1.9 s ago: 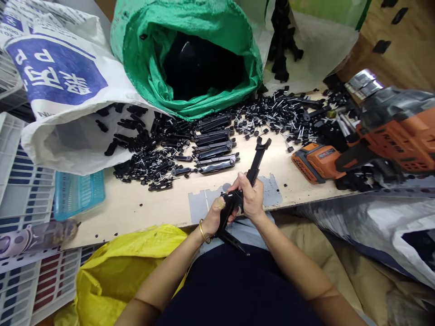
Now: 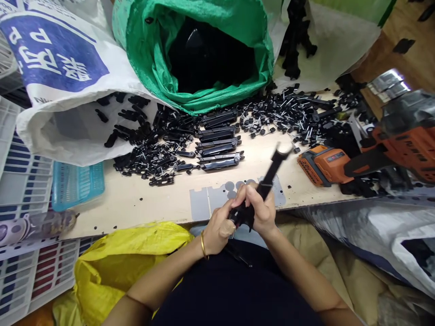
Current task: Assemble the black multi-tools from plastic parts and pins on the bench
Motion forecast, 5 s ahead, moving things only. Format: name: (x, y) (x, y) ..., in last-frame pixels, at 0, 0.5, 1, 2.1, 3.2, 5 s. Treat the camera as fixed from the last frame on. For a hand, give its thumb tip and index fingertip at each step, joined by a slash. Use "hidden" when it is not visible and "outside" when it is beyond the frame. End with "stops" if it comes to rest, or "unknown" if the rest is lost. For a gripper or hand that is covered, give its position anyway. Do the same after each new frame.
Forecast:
orange cordless impact driver: (382, 147) (382, 147) (382, 147) (382, 147) (382, 147) (281, 113)
black folding multi-tool: (251, 204) (245, 195) (240, 191) (243, 199) (245, 194) (220, 190)
left hand: (232, 218)/(245, 211) (227, 203)/(242, 198) (224, 191)/(238, 185) (226, 208)/(234, 189) (242, 195)/(237, 168) (245, 139)/(232, 125)
right hand: (246, 187)/(245, 207) (240, 178)/(239, 197) (236, 169)/(233, 184) (252, 207)/(251, 201) unknown

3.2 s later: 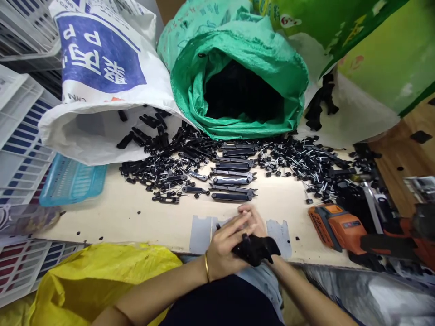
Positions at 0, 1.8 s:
orange cordless impact driver: (387, 237) (314, 183)
black folding multi-tool: (257, 249) (230, 235)
left hand: (258, 254)/(258, 222) (261, 181)/(250, 163)

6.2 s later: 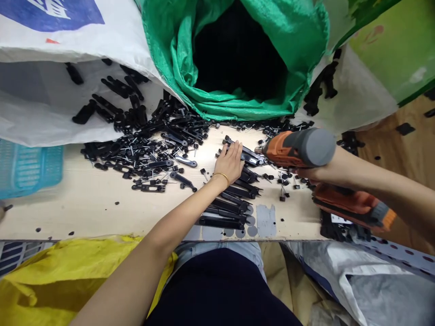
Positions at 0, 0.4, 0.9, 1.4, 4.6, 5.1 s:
orange cordless impact driver: (319, 170) (312, 172) (315, 190) (295, 198) (383, 243) (391, 246)
left hand: (244, 161)/(242, 144) (243, 162)/(242, 145) (240, 160)/(239, 142) (241, 161)/(242, 144) (241, 213)/(239, 212) (243, 214)/(240, 212)
right hand: (294, 172)/(287, 156) (294, 179)/(287, 171) (294, 195)/(291, 190) (281, 205)/(273, 194) (344, 227)/(341, 211) (349, 222)/(354, 213)

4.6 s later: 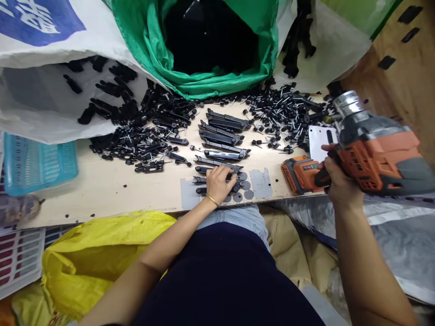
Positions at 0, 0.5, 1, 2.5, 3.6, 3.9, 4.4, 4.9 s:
orange cordless impact driver: (360, 158) (367, 159) (366, 156) (369, 153) stops
black folding multi-tool: (216, 191) (216, 191) (219, 192) (225, 190) (237, 195) (205, 195) (206, 174) (202, 168)
left hand: (234, 174)/(232, 175) (235, 173)/(233, 173) (240, 191)/(240, 190) (226, 191)/(224, 187) (227, 211)/(228, 186) (215, 202)/(213, 197) (215, 179)/(208, 173) (210, 168)/(206, 167)
right hand: (325, 158)/(324, 147) (330, 153)/(335, 144) (328, 155)/(334, 150) (231, 186)/(236, 188) (246, 190)/(248, 203) (234, 163)/(236, 163) (234, 157)/(234, 159) (224, 117)/(228, 110)

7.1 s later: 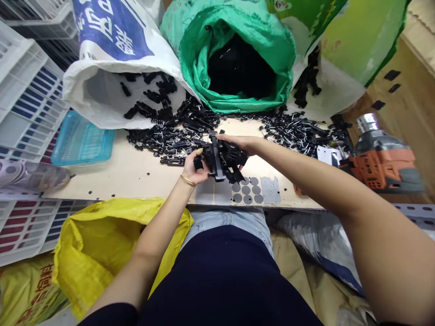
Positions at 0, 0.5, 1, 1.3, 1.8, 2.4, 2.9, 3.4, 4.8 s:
bunch of black assembled multi-tools: (222, 159) (129, 204) (141, 229) (141, 229) hidden hidden hidden hidden hidden
short black plastic link: hidden hidden hidden hidden hidden hidden (191, 123) (223, 166) (223, 174)
long black plastic handle piece: hidden hidden hidden hidden hidden hidden (244, 94) (246, 166) (235, 174)
left hand: (204, 149)/(211, 151) (106, 201)/(116, 201) unknown
right hand: (214, 134)/(220, 152) (108, 187)/(131, 176) (110, 233)/(117, 211) (147, 175)/(150, 174) (241, 134)/(241, 138) (241, 96)/(241, 95) (247, 96)/(247, 90) (252, 161)/(245, 160) (233, 176)/(232, 165)

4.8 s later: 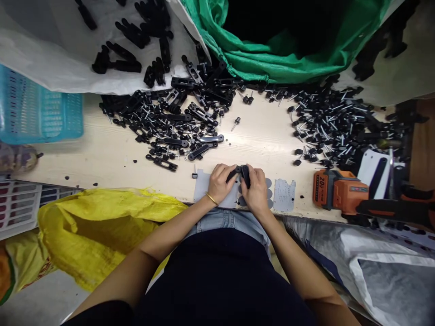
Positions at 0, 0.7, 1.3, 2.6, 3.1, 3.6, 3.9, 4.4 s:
short black plastic link: (231, 175) (236, 172) (238, 171) (227, 166) (229, 163) (226, 162) (233, 181) (245, 219)
black forked plastic arm: hidden hidden hidden (396, 32) (405, 29) (344, 115) (268, 157) (282, 157)
left hand: (236, 173)/(238, 167) (238, 172)/(239, 165) (241, 171)/(243, 165) (228, 164)/(232, 156) (230, 165)/(236, 153) (227, 166)/(227, 145) (243, 174)/(245, 176) (251, 187)/(250, 185)
right hand: (243, 179)/(244, 163) (245, 179)/(245, 162) (245, 181)/(245, 162) (370, 57)/(393, 47) (369, 57)/(385, 39) (338, 128)/(350, 110) (279, 172)/(280, 165) (270, 176)/(265, 177)

